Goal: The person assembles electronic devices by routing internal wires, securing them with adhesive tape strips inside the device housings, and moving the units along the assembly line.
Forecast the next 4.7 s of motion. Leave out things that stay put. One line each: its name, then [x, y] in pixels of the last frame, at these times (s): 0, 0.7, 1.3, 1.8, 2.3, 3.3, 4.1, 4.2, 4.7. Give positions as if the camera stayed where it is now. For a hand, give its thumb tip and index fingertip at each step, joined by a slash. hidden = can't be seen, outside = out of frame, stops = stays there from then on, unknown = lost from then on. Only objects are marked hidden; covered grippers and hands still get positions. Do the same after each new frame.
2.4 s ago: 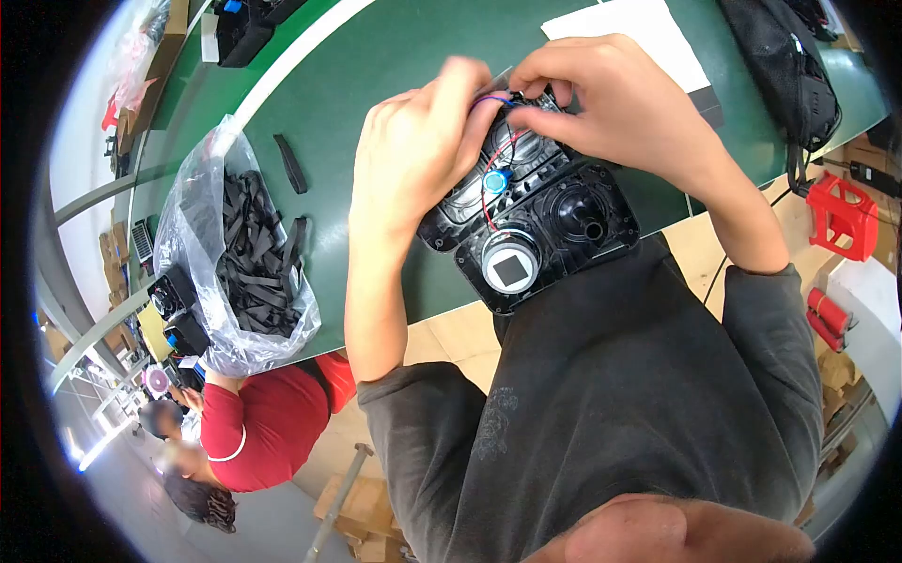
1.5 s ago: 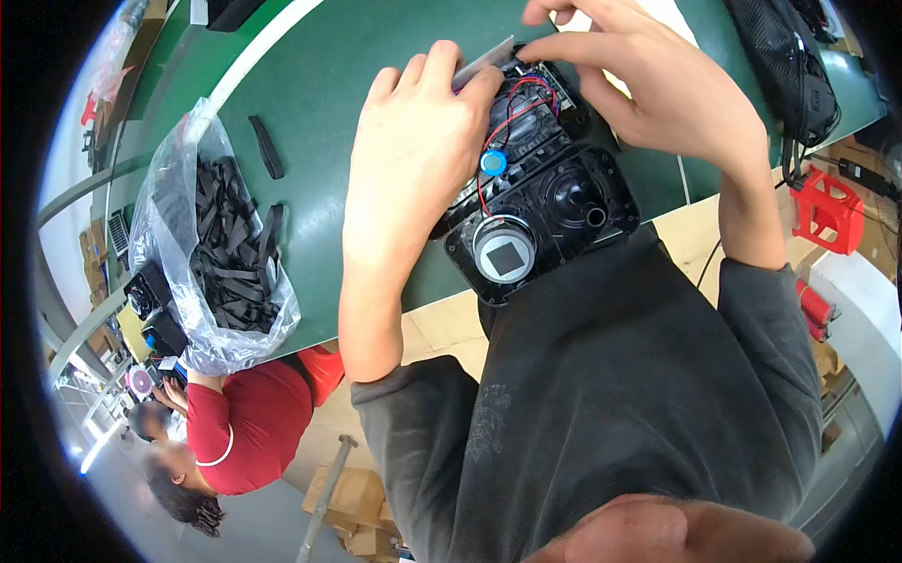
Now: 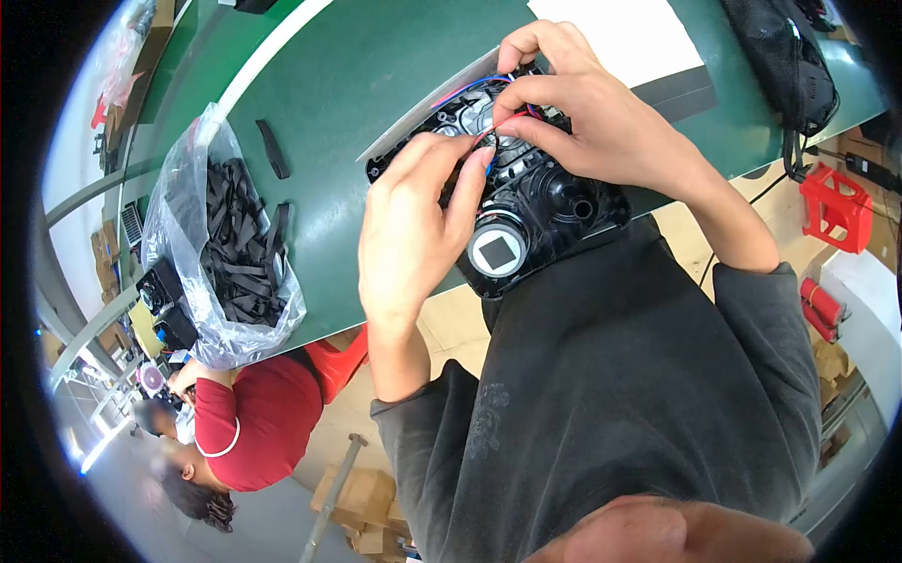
black speaker housing with wires: [500, 176] [507, 176] [520, 168] [526, 165] stops
black adhesive tape strip: hidden hidden hidden hidden [632, 112] [604, 104] [525, 117] [532, 121] [534, 123]
left hand: [485, 159]/[469, 146] [512, 174]/[488, 137] [529, 160]/[533, 138] [525, 132]/[516, 123] [527, 130]/[520, 121] [522, 122]/[518, 125] [524, 132]/[517, 127] [523, 133]/[516, 126] [522, 135]/[524, 120]
right hand: [516, 126]/[510, 114] [533, 139]/[529, 131] [560, 139]/[553, 126] [605, 96]/[594, 77] [623, 122]/[612, 102] [613, 109]/[615, 92] [551, 133]/[537, 114] [547, 128]/[534, 110] [533, 96]/[518, 69]

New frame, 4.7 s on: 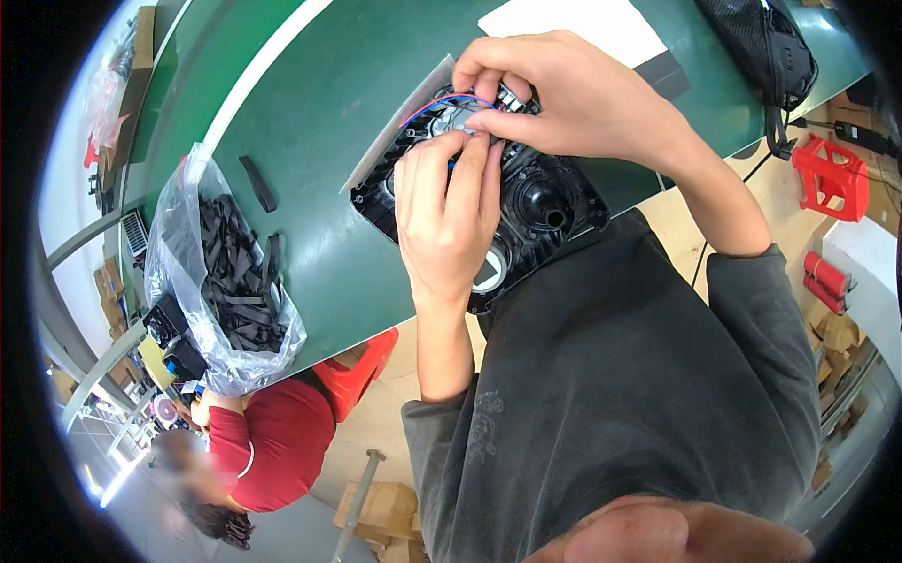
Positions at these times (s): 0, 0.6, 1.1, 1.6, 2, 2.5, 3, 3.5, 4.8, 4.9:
black speaker housing with wires: [486, 176] [485, 174] [494, 171] [494, 165] [485, 170] [488, 180] [483, 176] [491, 180] [470, 201] [470, 201]
black fabric loop strap: [258, 183] [258, 183] [258, 183] [258, 183] [258, 183] [258, 183] [258, 183] [258, 183] [248, 163] [238, 147]
black adhesive tape strip: [492, 138] [499, 127] [513, 122] [518, 123] hidden hidden hidden hidden hidden hidden
left hand: [484, 150]/[482, 136] [487, 143]/[483, 128] [501, 137]/[498, 122] [502, 144]/[505, 132] [504, 145]/[503, 131] [447, 107]/[455, 76] [433, 98]/[448, 79] [445, 111]/[454, 86] [251, 157]/[241, 169] [242, 151]/[238, 155]
right hand: [486, 111]/[469, 86] [512, 123]/[503, 108] [532, 123]/[523, 105] [540, 123]/[537, 107] [548, 118]/[554, 112] [497, 93]/[491, 78] [506, 92]/[496, 73] [499, 65]/[502, 55] [529, 132]/[520, 75] [538, 92]/[520, 66]

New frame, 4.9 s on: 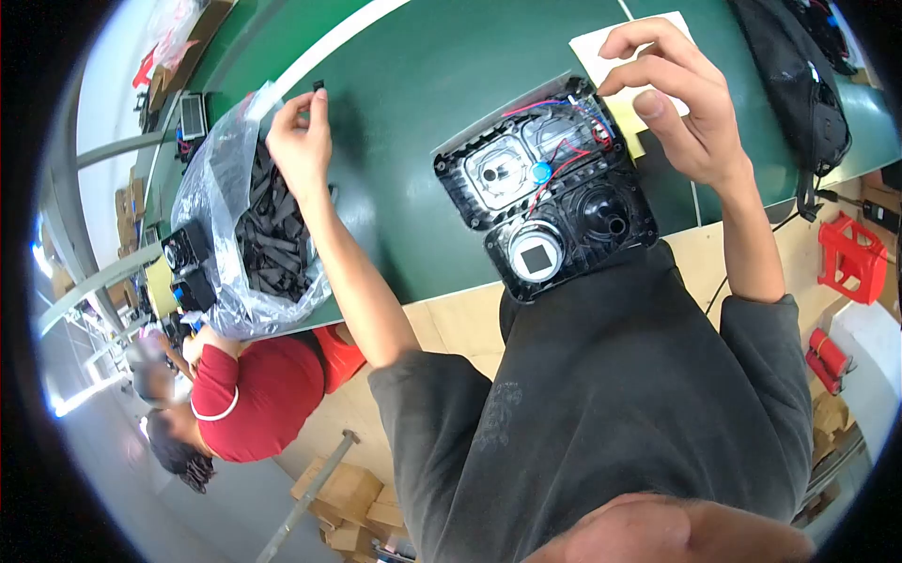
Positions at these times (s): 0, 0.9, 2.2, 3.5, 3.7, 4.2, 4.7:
black speaker housing with wires: [547, 187] [562, 181] [564, 175] [558, 177] [567, 174] [524, 197] [438, 98]
black fabric loop strap: [318, 93] [602, 99] [580, 89] [608, 65] [617, 57] [533, 59] [533, 59]
left hand: [320, 99]/[314, 101] [590, 138]/[581, 111] [572, 115]/[562, 108] [600, 152]/[578, 88] [572, 258]/[534, 160] [539, 301]/[489, 269] [479, 188]/[461, 161]
right hand: [628, 109]/[611, 86] [596, 64]/[596, 88] [599, 76]/[585, 69] [647, 52]/[635, 46] [656, 53]/[638, 34] outside outside

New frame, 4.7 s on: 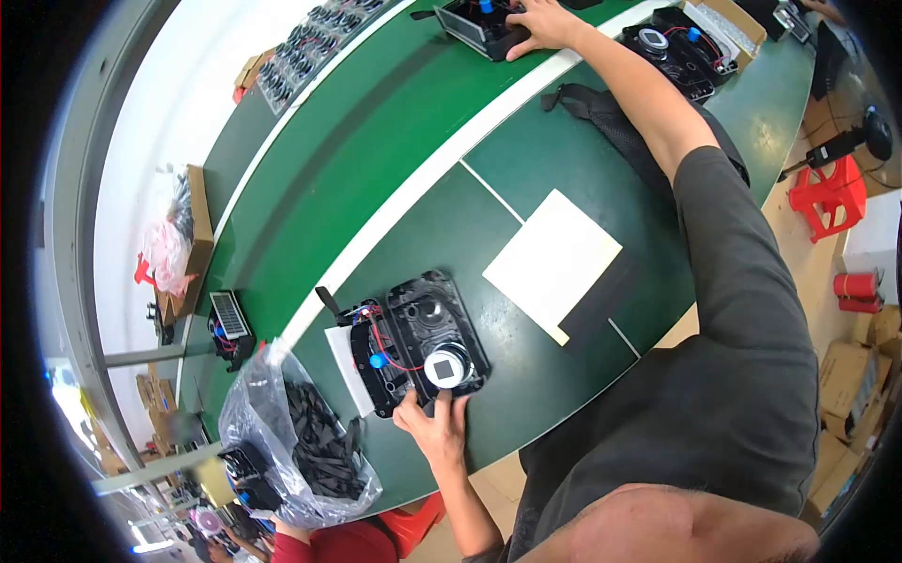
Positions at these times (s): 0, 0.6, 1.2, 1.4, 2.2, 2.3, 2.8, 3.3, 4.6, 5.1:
black speaker housing with wires: [409, 345] [328, 197] [337, 155] [339, 152] hidden hidden hidden hidden hidden hidden
black speaker housing with wires: hidden outside outside outside [478, 394] [480, 422] [476, 432] [480, 414] stops
black speaker housing with wires: [482, 24] [497, 11] [509, 10] [509, 10] hidden hidden hidden hidden hidden hidden
left hand: [463, 398]/[442, 388] [367, 232]/[346, 230] [376, 176]/[357, 174] [380, 174]/[361, 170] [508, 457]/[445, 407] [519, 471]/[457, 428] [456, 419]/[440, 406] [461, 364]/[457, 358] [482, 369]/[481, 352] [487, 364]/[482, 349]
right hand: [512, 60]/[512, 23] [520, 46]/[515, 9] [598, 9]/outside [588, 2]/outside [568, 396]/[522, 387] [563, 415]/[520, 411] [503, 391]/[487, 374] [490, 358]/[483, 350] [521, 391]/[495, 363] [526, 394]/[505, 366]

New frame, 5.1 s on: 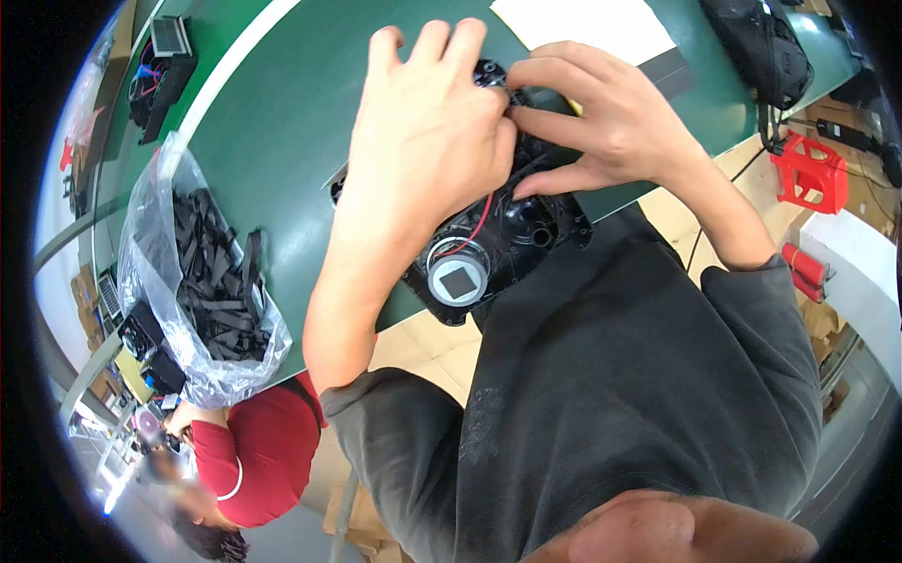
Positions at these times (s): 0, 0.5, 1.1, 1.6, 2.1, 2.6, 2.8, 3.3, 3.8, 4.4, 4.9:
black speaker housing with wires: [472, 200] [502, 182] [478, 184] [471, 171] [464, 173] [464, 173] [467, 171] [470, 164] [470, 164] [465, 157] [472, 173]
black adhesive tape strip: hidden hidden [619, 102] [619, 96] [506, 134] [501, 141] [523, 131] [538, 135] [533, 131] hidden hidden
left hand: [487, 112]/[480, 94] [485, 168]/[456, 108] [578, 257]/[476, 161] [485, 155]/[474, 130] [476, 146]/[473, 145] [481, 150]/[475, 141] [494, 154]/[492, 142] [510, 154]/[512, 143] [512, 146]/[516, 138] [513, 145]/[521, 136] [451, 172]/[456, 148]
right hand: [534, 181]/[522, 116] [558, 145]/[542, 92] [624, 114]/[604, 90] [628, 101]/[623, 85] [517, 140]/[505, 118] [511, 146]/[498, 124] [535, 140]/[526, 123] [558, 136]/[553, 120] [557, 131]/[551, 119] [556, 128]/[548, 117] [579, 121]/[560, 94]

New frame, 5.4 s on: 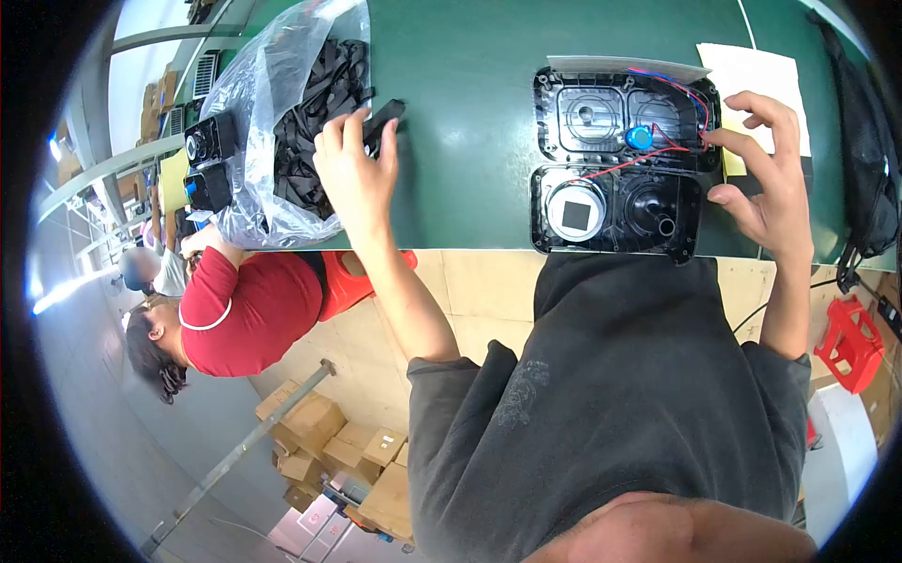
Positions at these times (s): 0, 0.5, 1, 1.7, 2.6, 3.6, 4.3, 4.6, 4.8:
black speaker housing with wires: [623, 162] [623, 162] [627, 153] [623, 149] [624, 151] [599, 155] [590, 113] [540, 33] outside
black fabric loop strap: [381, 121] [678, 101] [715, 93] [722, 97] [734, 92] [770, 78] stops
left hand: [390, 124]/[372, 120] [657, 146]/[674, 136] [682, 130]/[687, 105] [685, 112]/[690, 100] [682, 109]/[691, 96] [598, 246]/[574, 180] [609, 234]/[567, 177] [583, 145]/[538, 104] [540, 34]/[483, 12]
right hand: [700, 198]/[718, 133] [698, 116]/[675, 93] [732, 85]/[718, 76] [727, 97]/[721, 83] [723, 98]/[719, 87] [754, 412]/[753, 409] [745, 513]/[727, 525] [731, 502]/[699, 524] [736, 514]/[698, 541]

